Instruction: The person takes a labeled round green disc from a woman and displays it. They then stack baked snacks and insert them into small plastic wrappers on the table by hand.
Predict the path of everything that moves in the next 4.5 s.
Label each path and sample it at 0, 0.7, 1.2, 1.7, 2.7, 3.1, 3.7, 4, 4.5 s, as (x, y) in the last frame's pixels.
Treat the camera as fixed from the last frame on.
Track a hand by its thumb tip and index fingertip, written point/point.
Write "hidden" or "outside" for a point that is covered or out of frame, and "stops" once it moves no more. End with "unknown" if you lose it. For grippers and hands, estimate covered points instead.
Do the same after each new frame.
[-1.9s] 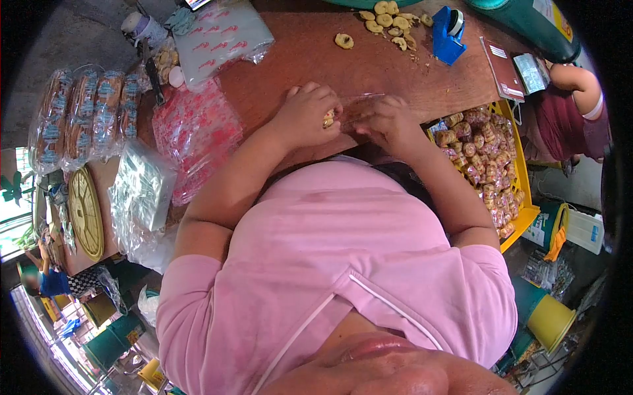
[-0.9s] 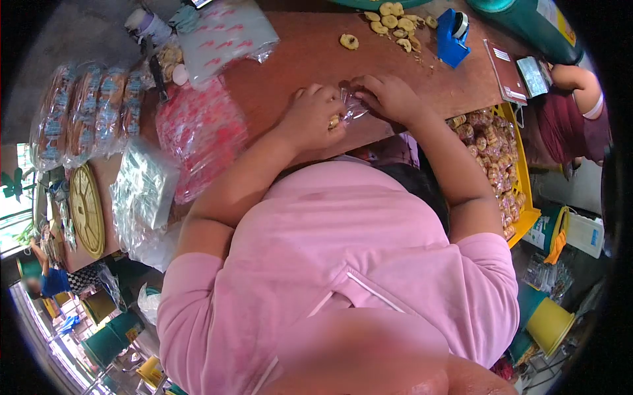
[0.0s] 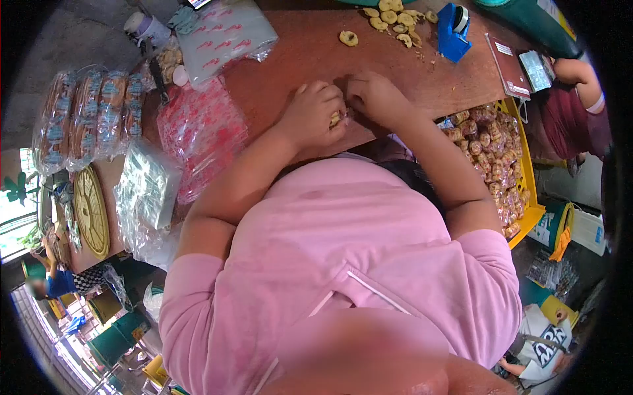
wrapped biscuit pack: (337, 118) (350, 108) (352, 106) (351, 103) (334, 112) (333, 107) (357, 112) (374, 104) (391, 98)
left hand: (341, 123)/(338, 111) (347, 116)/(343, 108) (348, 111)/(352, 92) (349, 113)/(362, 72) (337, 125)/(346, 86) (316, 133)/(341, 113) (354, 129)/(373, 103) (379, 127)/(393, 90) (399, 122)/(390, 92)
right hand: (352, 101)/(350, 95) (356, 111)/(353, 103) (354, 109)/(353, 104) (349, 107)/(351, 101) (344, 115)/(348, 106) (346, 113)/(348, 106) (396, 81)/(391, 71) (465, 50)/(465, 43) (460, 40)/(460, 45)

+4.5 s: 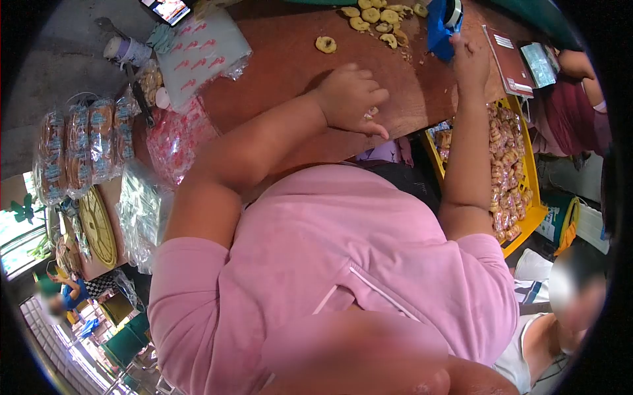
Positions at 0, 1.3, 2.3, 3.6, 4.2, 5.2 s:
wrapped biscuit pack: (370, 111) (290, 121) hidden hidden hidden hidden
left hand: (380, 136)/(369, 104) (242, 77)/(292, 110) (279, 73)/(275, 70) (294, 74)/(307, 70) (288, 72)/(288, 63) (188, 13)/(172, 5)
right hand: (452, 36)/(452, 41) (303, 115)/(326, 111) (458, 82)/(466, 67) (309, 78)/(308, 64) (371, 16)/(371, 6) (359, 46)/(365, 37)

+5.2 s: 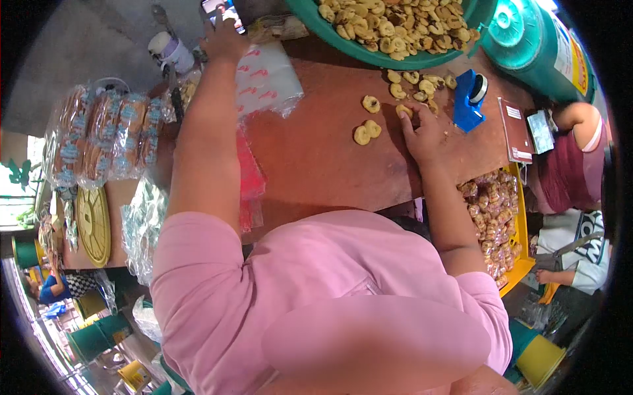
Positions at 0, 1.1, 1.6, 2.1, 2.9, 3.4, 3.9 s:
stack of ring biscuits: (404, 112) (397, 106) (349, 118) (321, 142) (317, 137) (320, 145) (319, 143)
single ring biscuit: (371, 104) (371, 104) (348, 123) (322, 146) hidden hidden hidden
left hand: (247, 34)/(232, 19) (313, 125)/(315, 121) (316, 123)/(332, 124) (302, 119)/(325, 131) (295, 122)/(319, 127) stops
right hand: (402, 113)/(407, 105) (396, 108)/(397, 99) (347, 126)/(351, 112) (391, 103)/(393, 90) (345, 142)/(351, 131) (414, 84)/(419, 79) (351, 145)/(348, 133)

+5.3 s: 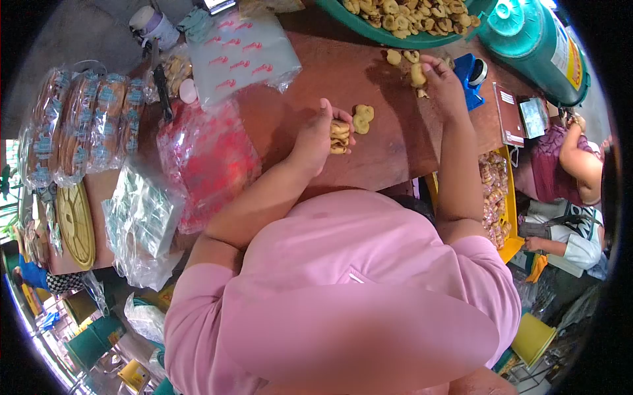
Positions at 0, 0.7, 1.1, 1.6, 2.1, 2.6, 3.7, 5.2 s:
stack of ring biscuits: (339, 137) (343, 141) (338, 138) (326, 165) (356, 146) (315, 151) (426, 115) (362, 155)
clear plastic wrapper: hidden hidden hidden hidden hidden (217, 145) (355, 145) (355, 139)
left hand: (321, 99)/(346, 119) (325, 105)/(353, 117) (315, 97)/(351, 115) (290, 87)/(307, 87) (233, 145)/(218, 135) (225, 154)/(213, 156) (367, 184)/(366, 149) (358, 176)/(367, 137)
right hand: (422, 64)/(418, 58) (345, 139)/(347, 121) (336, 164)/(338, 111) (326, 178)/(326, 129) (353, 158)/(357, 113) (318, 165)/(309, 131) (420, 121)/(429, 98) (404, 186)/(412, 188)

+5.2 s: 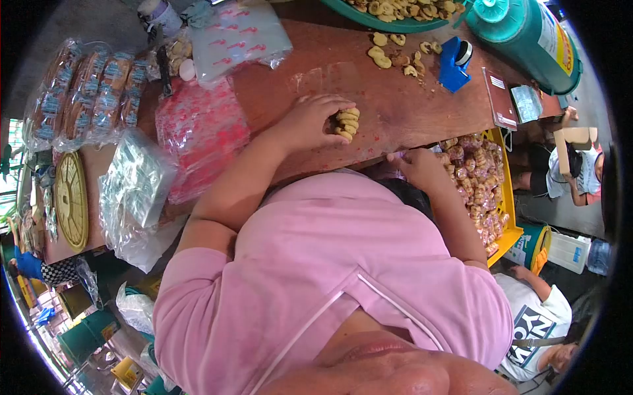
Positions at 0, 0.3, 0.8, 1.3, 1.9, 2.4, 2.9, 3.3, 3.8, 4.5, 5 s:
stack of ring biscuits: (347, 122) (347, 124) (339, 119) (347, 120) (349, 120) (337, 115) (327, 111) (325, 111) stops
clear plastic wrapper: (341, 111) (339, 111) (337, 112) (338, 112) (340, 112) (334, 105) (328, 108) (318, 109) (329, 96) stops
left hand: (344, 143)/(352, 106) (344, 144)/(352, 107) (338, 142)/(346, 104) (344, 140)/(353, 102) (347, 135)/(354, 99) (336, 128)/(347, 93) (313, 126)/(310, 97) (312, 146)/(307, 143) (319, 104)/(316, 102) (312, 119)/(314, 111) (315, 104)/(315, 97)
right hand: (391, 156)/(400, 160) (379, 131)/(381, 143) (344, 124)/(343, 123) (386, 130)/(381, 137) (364, 116)/(360, 119) (343, 134)/(336, 121) (330, 126)/(331, 121) (328, 123)/(325, 114) (329, 124)/(326, 114) (326, 116)/(327, 108) (326, 119)/(325, 106)

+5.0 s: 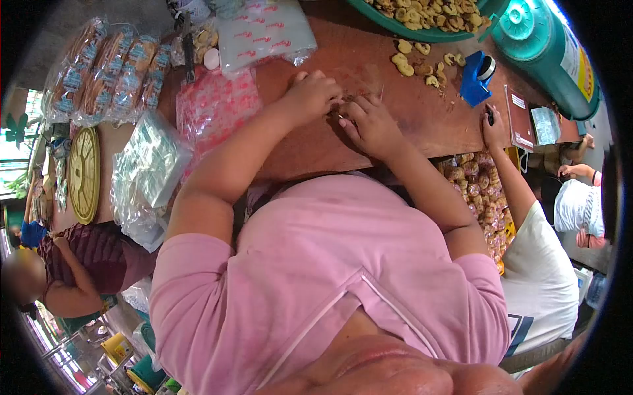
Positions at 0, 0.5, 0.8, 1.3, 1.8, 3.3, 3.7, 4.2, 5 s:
stack of ring biscuits: (341, 111) (343, 108) (348, 106) (341, 107) (344, 124) (353, 130) (352, 133) (347, 137) (346, 141)
clear plastic wrapper: (349, 96) (347, 94) (352, 93) (349, 97) (349, 112) (369, 123) (366, 123) (365, 129) (359, 133)
left hand: (336, 105)/(335, 98) (330, 119)/(330, 110) (338, 112)/(338, 106) (337, 90)/(331, 85) (348, 138)/(339, 109) (363, 137)/(356, 124) (360, 140)/(354, 127) (356, 143)/(354, 135) (353, 148)/(355, 140)
right hand: (344, 120)/(345, 108) (343, 117)/(347, 106) (345, 116)/(351, 103) (342, 124)/(341, 104) (350, 137)/(344, 119) (379, 151)/(378, 143) (367, 132)/(367, 128) (375, 127)/(380, 111) (366, 132)/(365, 123)

